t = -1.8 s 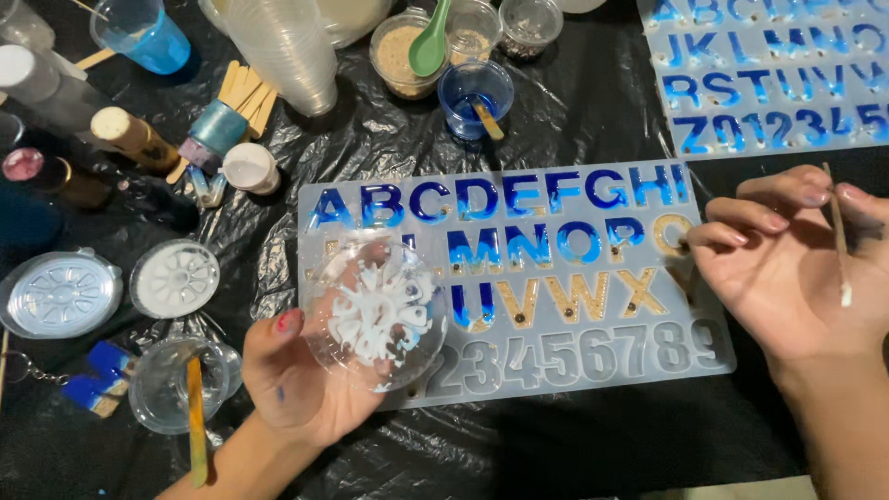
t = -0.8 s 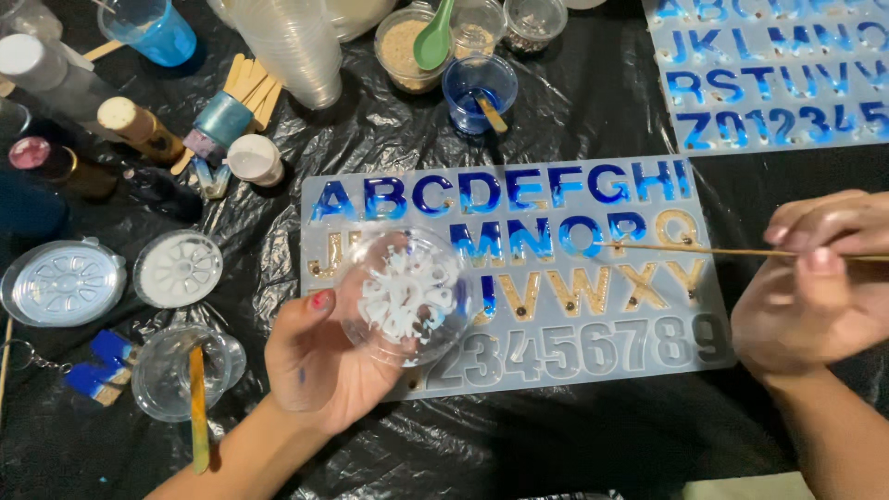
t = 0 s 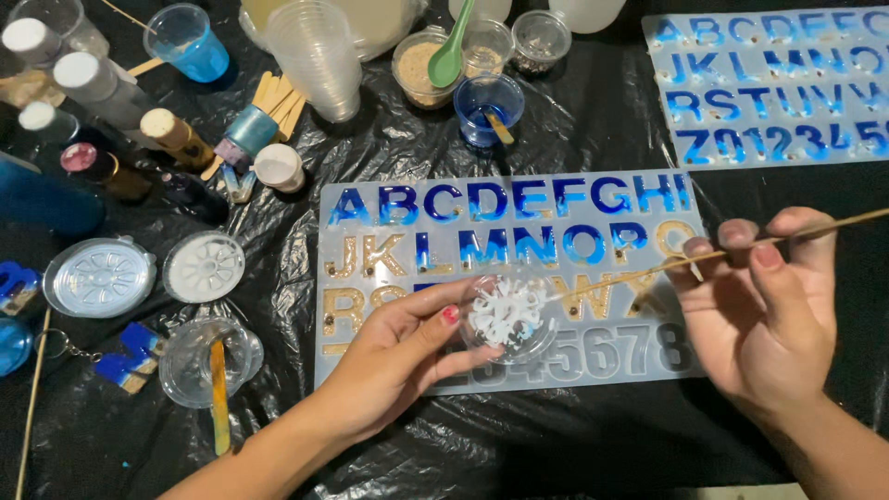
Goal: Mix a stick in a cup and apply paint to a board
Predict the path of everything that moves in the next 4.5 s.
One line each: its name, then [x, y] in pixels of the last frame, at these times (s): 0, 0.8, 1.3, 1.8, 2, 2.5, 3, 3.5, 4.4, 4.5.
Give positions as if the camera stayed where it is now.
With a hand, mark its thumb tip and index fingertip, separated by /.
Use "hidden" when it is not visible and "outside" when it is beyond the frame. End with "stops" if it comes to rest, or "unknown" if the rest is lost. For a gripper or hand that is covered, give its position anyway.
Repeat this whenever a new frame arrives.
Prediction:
clear plastic cup with white paint: [510, 317] [509, 312] [509, 311] [504, 306] [503, 305] [495, 296] [493, 297] [489, 293] [497, 295] [497, 295]
thin wooden skewer with white tip: [729, 251] [678, 265] [674, 262] [658, 264] [658, 264] [657, 270] [677, 262] [667, 265] stops
right hand: [753, 255]/[775, 231] [687, 268]/[730, 258] [677, 265]/[721, 254] [664, 267]/[704, 259] [662, 267]/[702, 257] [672, 268]/[701, 256] [682, 262]/[724, 255] [670, 263]/[710, 260] stops

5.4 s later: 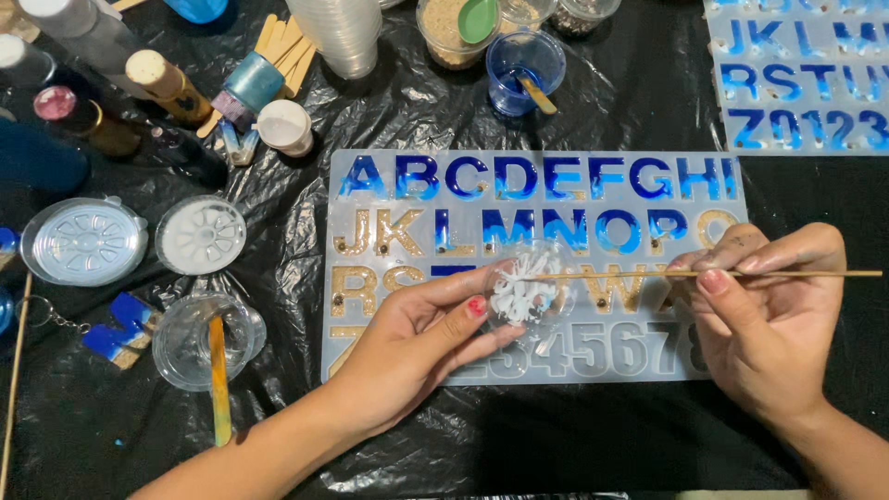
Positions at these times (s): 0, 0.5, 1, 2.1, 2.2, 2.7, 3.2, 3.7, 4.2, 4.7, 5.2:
clear plastic cup with white paint: [528, 287] [533, 289] [528, 287] [531, 302] [532, 299] [516, 303] [511, 311] [520, 310] stops
thin wooden skewer with white tip: [702, 275] [689, 275] [682, 275] [809, 243] [820, 231] outside outside [849, 277] [837, 273] [832, 277] [823, 278]
left hand: [482, 308]/[506, 268] [484, 312]/[506, 270] [481, 309]/[508, 268] [482, 308]/[509, 272] [482, 308]/[509, 273] [467, 309]/[488, 275] [458, 312]/[482, 279] [472, 311]/[499, 281] [470, 311]/[500, 283] stops
right hand: [709, 272]/[756, 268] [698, 275]/[745, 270] [692, 275]/[733, 269] [839, 242]/[872, 235] [860, 229]/outside outside outside [818, 266]/outside [820, 267]/outside [821, 271]/outside [806, 265]/outside

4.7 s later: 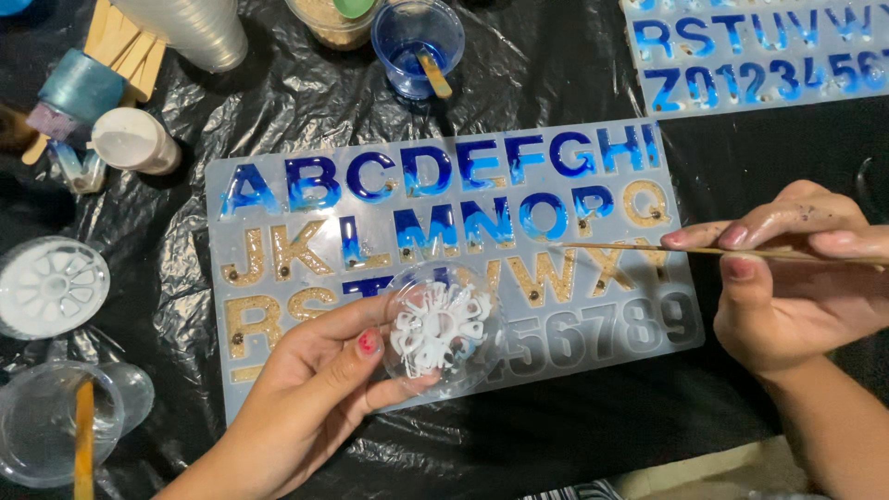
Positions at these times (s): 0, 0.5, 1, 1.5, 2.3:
thin wooden skewer with white tip: [746, 253] [739, 255] [735, 257] [734, 257] [728, 268]
right hand: [737, 245]/[820, 234] [723, 240]/[809, 236] [718, 247]/[807, 245] [716, 244]/[801, 245] [708, 257]/[787, 263]

